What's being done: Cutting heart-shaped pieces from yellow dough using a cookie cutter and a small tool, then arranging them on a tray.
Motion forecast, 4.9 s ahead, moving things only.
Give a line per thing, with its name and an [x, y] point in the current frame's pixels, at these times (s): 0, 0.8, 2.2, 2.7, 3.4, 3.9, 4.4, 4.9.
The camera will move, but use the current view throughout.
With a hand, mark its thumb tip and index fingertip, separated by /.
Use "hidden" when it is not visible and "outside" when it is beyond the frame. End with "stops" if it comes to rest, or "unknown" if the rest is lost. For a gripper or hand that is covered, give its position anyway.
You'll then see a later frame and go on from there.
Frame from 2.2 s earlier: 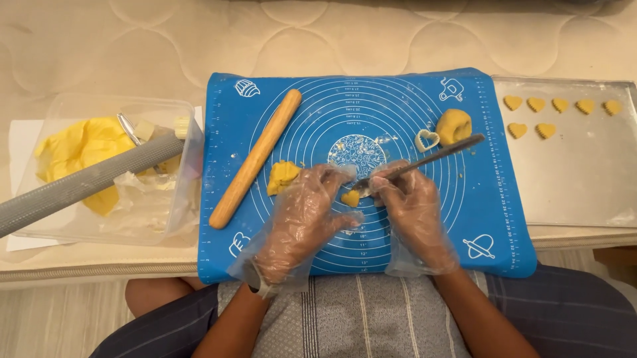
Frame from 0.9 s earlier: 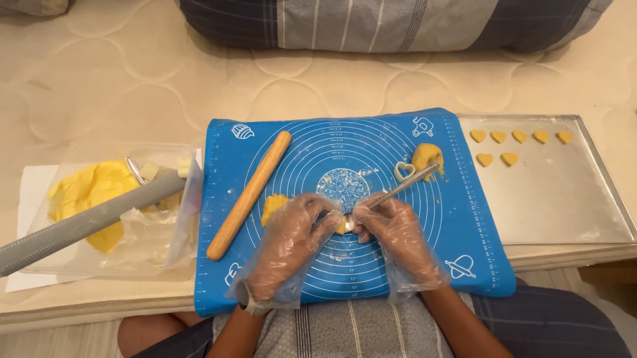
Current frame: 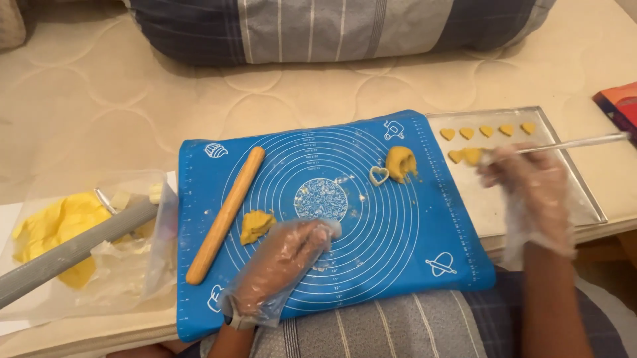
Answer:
long metal spoon: [552, 147] [573, 163] [543, 132] [547, 136] [580, 139] [581, 142] [494, 129] [355, 136]
heart-shaped dough piece: [473, 156] [507, 159] [508, 152] stops
right hand: [492, 151]/[492, 154] [529, 153]/[522, 160] [529, 135]/[531, 146] [540, 138]/[539, 145] [550, 144]/[537, 152] [553, 140]/[543, 152] [487, 140]/[493, 142] [366, 130]/[370, 134]

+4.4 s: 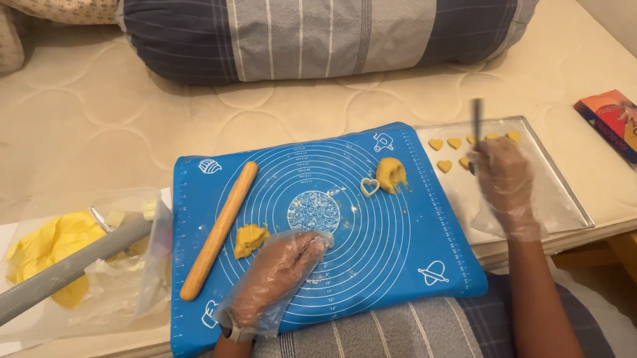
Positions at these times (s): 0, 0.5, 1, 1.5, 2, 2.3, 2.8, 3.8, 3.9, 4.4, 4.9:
long metal spoon: [476, 137] [342, 147] [317, 169] stops
small lump of yellow dough scraps: [250, 240] [250, 240] [250, 240] [250, 240] [245, 239] [283, 225] hidden hidden [322, 233] stops
left hand: [324, 241]/[334, 248] [321, 241]/[334, 241] [330, 256]/[339, 252] [340, 321]/[359, 323] [350, 357]/outside [338, 338]/[361, 336] [288, 230]/[307, 229] [293, 228]/[310, 227] [293, 229]/[309, 231] [290, 227]/[306, 236] [292, 229]/[305, 223]
right hand: [470, 148]/[476, 149] [353, 141]/[357, 145] [327, 160]/[327, 164] [286, 205]/[272, 194] [244, 263]/[235, 257] [276, 237]/[271, 234] [324, 230]/[313, 211] [318, 253]/[305, 214] [318, 258]/[305, 221] [333, 231]/[312, 218] [425, 162]/[424, 148]

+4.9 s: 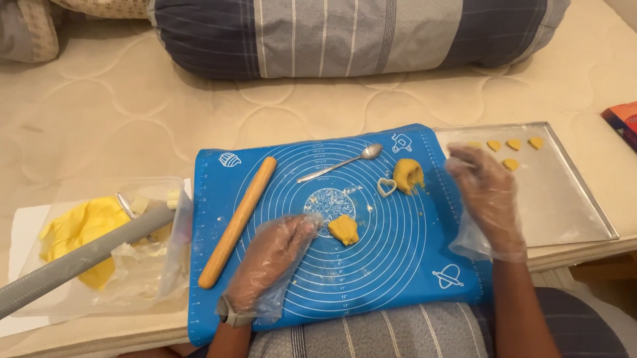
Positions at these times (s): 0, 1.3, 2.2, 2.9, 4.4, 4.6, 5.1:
left hand: [313, 223]/[324, 218] [316, 224]/[327, 220] [317, 225]/[327, 220] [313, 223]/[326, 218] [311, 221]/[315, 239] [311, 221]/[319, 236] [302, 212]/[318, 221]
right hand: [447, 163]/[447, 150] [413, 184]/[415, 165] [416, 184]/[420, 178] [430, 185]/[431, 180] [347, 262]/[329, 229] [344, 268]/[332, 239] [319, 248]/[324, 209]

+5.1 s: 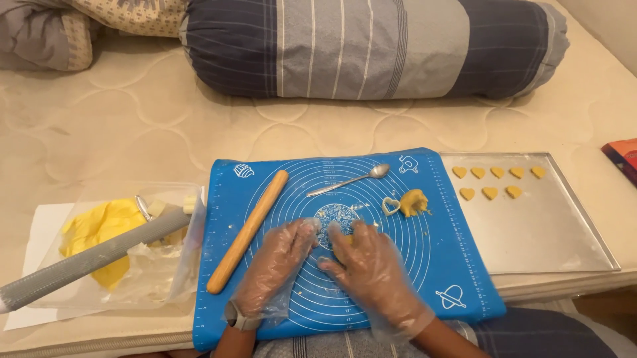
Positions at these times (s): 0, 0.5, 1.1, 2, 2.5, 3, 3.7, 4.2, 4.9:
small lump of yellow dough scraps: [345, 246] [342, 248] [337, 252] [345, 238] [349, 230] [349, 238] [339, 242] [341, 242] [335, 243]
left hand: [313, 223]/[326, 234] [314, 225]/[325, 231] [314, 225]/[321, 242] [313, 226]/[323, 235] [314, 225]/[323, 239] [314, 226]/[318, 244] [314, 226]/[316, 248] [305, 230]/[319, 224] [131, 262]/[127, 234]
right hand: [324, 261]/[331, 224] [335, 258]/[326, 247] [335, 244]/[329, 233] [322, 269]/[318, 262] [334, 241]/[333, 227] [328, 273]/[324, 231] [344, 254]/[332, 244] [351, 241]/[342, 233] [345, 252]/[339, 220]

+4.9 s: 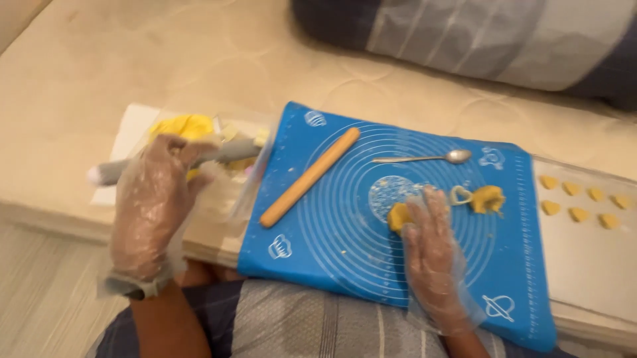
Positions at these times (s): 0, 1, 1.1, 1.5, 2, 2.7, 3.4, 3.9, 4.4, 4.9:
small plastic bag of flour: [211, 189] [395, 236] [396, 240] [409, 232] [420, 226] [409, 227] [399, 223] [391, 213] [389, 205] [224, 168]
left hand: [207, 176]/[209, 149] [404, 232]/[415, 221] [429, 243]/[423, 227] [412, 227]/[413, 183] [402, 227]/[401, 215] [395, 219]/[390, 215] [397, 214]/[397, 210] [408, 238]/[400, 176] [413, 225]/[416, 181] [219, 163]/[199, 132]
right hand: [408, 229]/[411, 196] [404, 242]/[395, 228] [399, 245]/[390, 222] [405, 229]/[399, 226] [409, 230]/[412, 222] [398, 234]/[395, 225] [388, 231]/[386, 225] [383, 213]/[380, 203] [406, 196]/[411, 196] [435, 197]/[434, 199]

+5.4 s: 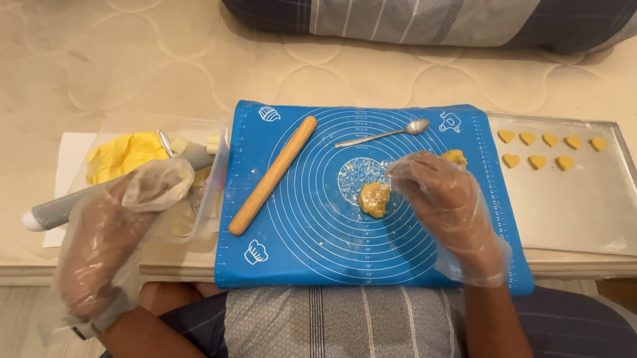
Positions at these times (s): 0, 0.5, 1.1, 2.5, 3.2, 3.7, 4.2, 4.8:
right hand: [393, 173]/[395, 177] [385, 180]/[394, 176] [398, 190]/[388, 184] [361, 219]/[366, 177] [392, 220]/[398, 180] [367, 218]/[361, 197] [360, 215]/[347, 191] [322, 187]/[321, 146]

